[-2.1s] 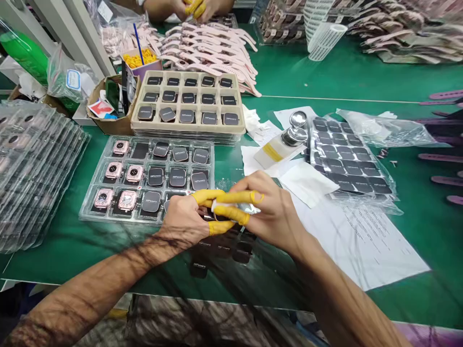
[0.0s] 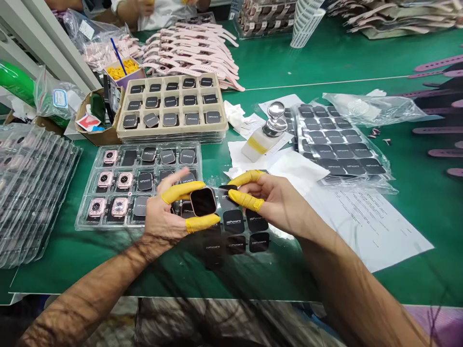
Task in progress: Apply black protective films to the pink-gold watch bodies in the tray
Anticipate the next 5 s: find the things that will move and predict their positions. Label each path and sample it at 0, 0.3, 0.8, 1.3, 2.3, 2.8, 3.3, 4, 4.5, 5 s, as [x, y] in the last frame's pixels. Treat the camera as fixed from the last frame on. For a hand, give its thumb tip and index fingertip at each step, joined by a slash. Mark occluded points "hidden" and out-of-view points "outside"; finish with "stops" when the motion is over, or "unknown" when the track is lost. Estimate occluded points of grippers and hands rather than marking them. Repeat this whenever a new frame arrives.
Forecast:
pink-gold watch body: [202, 200] [199, 198] [210, 207] [214, 211] [211, 207] [191, 168] [158, 161] [127, 155] stops
pink-gold watch body: [124, 180] [124, 180] [124, 180] [124, 180] [124, 180] [124, 180] [124, 180] [121, 167] [118, 154] [210, 205]
clear sheet of black films: [236, 229] [240, 222] [225, 242] [225, 242] [225, 242] [223, 246] [229, 248] [236, 251] [229, 249] [229, 249]
black protective film: [229, 188] [226, 195] [218, 206] [216, 211] [211, 206] [191, 167] [158, 160] [127, 154] stops
right hand: [227, 198]/[228, 189] [236, 191]/[235, 189] [216, 210]/[223, 198] [214, 213]/[220, 204] [212, 201]/[212, 193] [188, 163]/[190, 161] [125, 177]/[133, 170] [114, 184]/[121, 188] [121, 165]/[114, 164] [207, 203]/[201, 197]

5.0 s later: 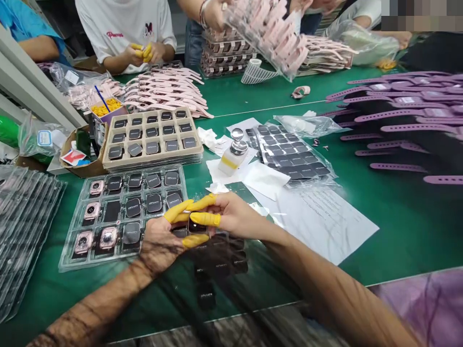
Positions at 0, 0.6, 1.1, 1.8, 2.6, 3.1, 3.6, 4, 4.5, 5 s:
pink-gold watch body: [197, 223] [194, 223] [196, 223] [199, 222] [200, 226] [195, 226] [208, 240] [210, 243] [212, 246] [219, 255]
small white wipe: [217, 189] [217, 189] [217, 189] [202, 199] [209, 219] [195, 224] [222, 184] stops
clear sheet of black films: [221, 260] [221, 260] [221, 260] [221, 260] [221, 260] [221, 260] [224, 245] [227, 244] [227, 241] [220, 234]
right hand: [193, 222]/[188, 216] [196, 221]/[193, 222] [236, 197]/[241, 193] [206, 211]/[206, 210] [203, 214]/[206, 216] [205, 212]/[204, 211] [218, 219]/[202, 212] [217, 216]/[206, 217] [212, 213]/[207, 212] [211, 205]/[211, 208]

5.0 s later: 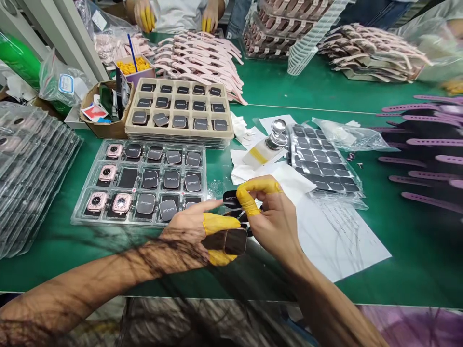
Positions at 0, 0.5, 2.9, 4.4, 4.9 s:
pink-gold watch body: [235, 241] [223, 214] [125, 181] [128, 176] [128, 176]
pink-gold watch body: [122, 202] [122, 202] [122, 202] [216, 204] [212, 203]
clear sheet of black films: [237, 222] [232, 226] [231, 250] [251, 219] [251, 219]
black protective film: [231, 199] [231, 209] [125, 181] [128, 176] [128, 176]
left hand: [232, 252]/[237, 227] [225, 229]/[225, 202] [231, 244]/[227, 238] [224, 217]/[217, 204] [221, 222]/[214, 192]
right hand: [238, 192]/[239, 194] [236, 212]/[240, 205] [128, 175]/[130, 177] unknown

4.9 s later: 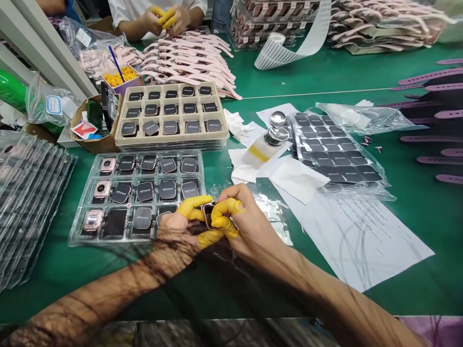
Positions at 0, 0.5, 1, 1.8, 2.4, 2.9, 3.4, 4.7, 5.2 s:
pink-gold watch body: [210, 215] [209, 213] [211, 214] [205, 212] [203, 207] [212, 214] [213, 219] [213, 200] [153, 213]
small white wipe: [243, 174] [239, 186] [235, 199] [220, 177] stops
clear sheet of black films: [250, 231] [250, 231] [250, 231] [250, 231] [235, 216] [224, 232] [224, 232] [219, 243] [224, 241]
black protective film: hidden hidden hidden hidden [246, 198] [219, 221] [214, 218] [213, 199] [153, 213]
left hand: [222, 235]/[212, 202] [224, 227]/[206, 201] [225, 236]/[213, 204] [221, 228]/[201, 197] [213, 214]/[199, 192] [223, 230]/[215, 200] [219, 230]/[215, 201] [212, 217]/[216, 200] unknown

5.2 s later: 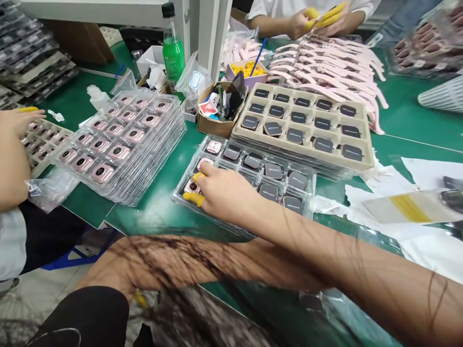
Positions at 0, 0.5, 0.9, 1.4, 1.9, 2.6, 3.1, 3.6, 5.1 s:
pink-gold watch body: [273, 207] [212, 194] stops
pink-gold watch body: [193, 187] [208, 167] [360, 254] [349, 250] [354, 254] [348, 244] [350, 247] [355, 244] [344, 241]
small white wipe: [329, 206] [329, 206] [329, 206] [329, 206] [329, 206] [323, 252] [407, 243] [356, 224] [361, 215]
black protective film: [273, 206] [212, 194] stops
black protective film: hidden hidden hidden hidden [428, 267] [428, 267] [428, 267] [428, 267] [389, 255]
right hand: [199, 189]/[202, 189] [207, 176]/[207, 174] [369, 256]/[355, 238] [360, 253]/[351, 251] unknown

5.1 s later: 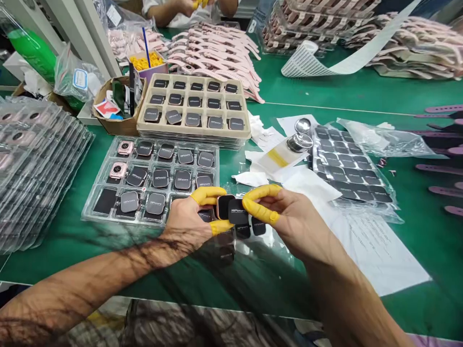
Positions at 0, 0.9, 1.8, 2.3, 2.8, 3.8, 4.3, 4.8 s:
pink-gold watch body: [226, 207] [226, 209] [123, 188] [102, 201] stops
pink-gold watch body: [118, 170] [118, 170] [118, 170] [114, 173] [116, 162] [232, 221] [230, 218] [230, 214]
small white wipe: [250, 178] [250, 178] [250, 178] [250, 178] [250, 178] [250, 178] [251, 175] [266, 171]
clear sheet of black films: [242, 229] [242, 229] [242, 259] [238, 258] [241, 252] [247, 238] stops
black protective film: [238, 211] [227, 209] [122, 187] [102, 201] stops
left hand: [233, 224]/[226, 195] [234, 226]/[227, 197] [241, 258]/[237, 257] [240, 258]/[236, 253] unknown
right hand: [243, 212]/[247, 201] [230, 207]/[234, 192] [128, 181]/[135, 181] [119, 173]/[119, 172] [116, 163]/[110, 158] [244, 220]/[234, 221] [277, 194]/[263, 192] [259, 182]/[264, 188]

